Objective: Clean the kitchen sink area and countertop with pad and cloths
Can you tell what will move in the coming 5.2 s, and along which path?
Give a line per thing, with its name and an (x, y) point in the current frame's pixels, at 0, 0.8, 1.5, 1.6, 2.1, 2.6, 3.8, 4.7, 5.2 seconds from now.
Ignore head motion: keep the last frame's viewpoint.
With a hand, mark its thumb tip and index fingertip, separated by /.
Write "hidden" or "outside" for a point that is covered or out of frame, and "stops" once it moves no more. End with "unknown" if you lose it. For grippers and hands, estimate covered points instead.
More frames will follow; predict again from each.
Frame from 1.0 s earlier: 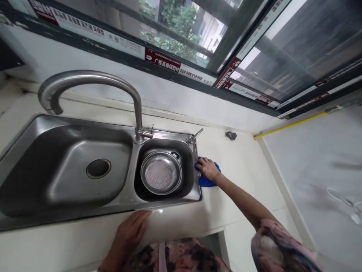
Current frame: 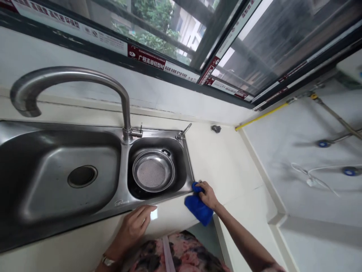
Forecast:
blue cleaning cloth: (199, 206) (190, 199) (215, 187) (215, 187) (194, 204) (197, 201) (203, 166) (210, 141) (219, 185)
left hand: (149, 214)/(156, 209) (184, 196)/(184, 194) (191, 199)/(193, 202) (185, 199)/(186, 201) (164, 200)/(166, 200) (193, 218)/(197, 201) (200, 171)/(203, 160) (209, 145)/(208, 137) (215, 197)/(219, 182)
right hand: (201, 195)/(196, 187) (201, 190)/(197, 186) (218, 180)/(222, 173) (212, 183)/(218, 175) (191, 206)/(188, 194) (189, 209)/(187, 196) (194, 171)/(196, 156) (203, 143)/(204, 135) (210, 189)/(212, 177)

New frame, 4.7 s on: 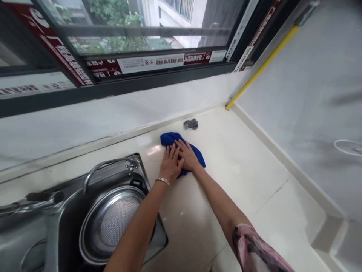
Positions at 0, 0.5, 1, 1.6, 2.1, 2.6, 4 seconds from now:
blue cleaning cloth: (183, 153) (205, 224) outside outside outside outside outside
left hand: (182, 160)/(179, 148) (204, 246)/(204, 221) outside outside outside outside outside
right hand: (175, 159)/(172, 146) (193, 234)/(192, 215) outside outside outside outside outside

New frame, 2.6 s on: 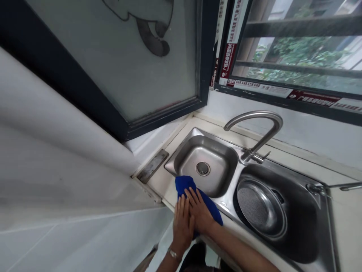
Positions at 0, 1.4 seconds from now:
blue cleaning cloth: (196, 202) (173, 190)
left hand: (190, 215)/(187, 200) (179, 208)/(174, 194)
right hand: (188, 214)/(180, 197) (168, 195)/(164, 185)

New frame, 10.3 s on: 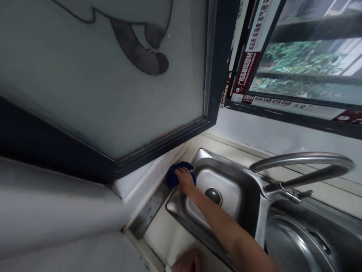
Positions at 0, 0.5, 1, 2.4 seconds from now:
blue cleaning cloth: (180, 175) (193, 209) (247, 263) outside
right hand: (179, 184)/(173, 175) (207, 209)/(205, 205) (279, 270)/(263, 264) outside

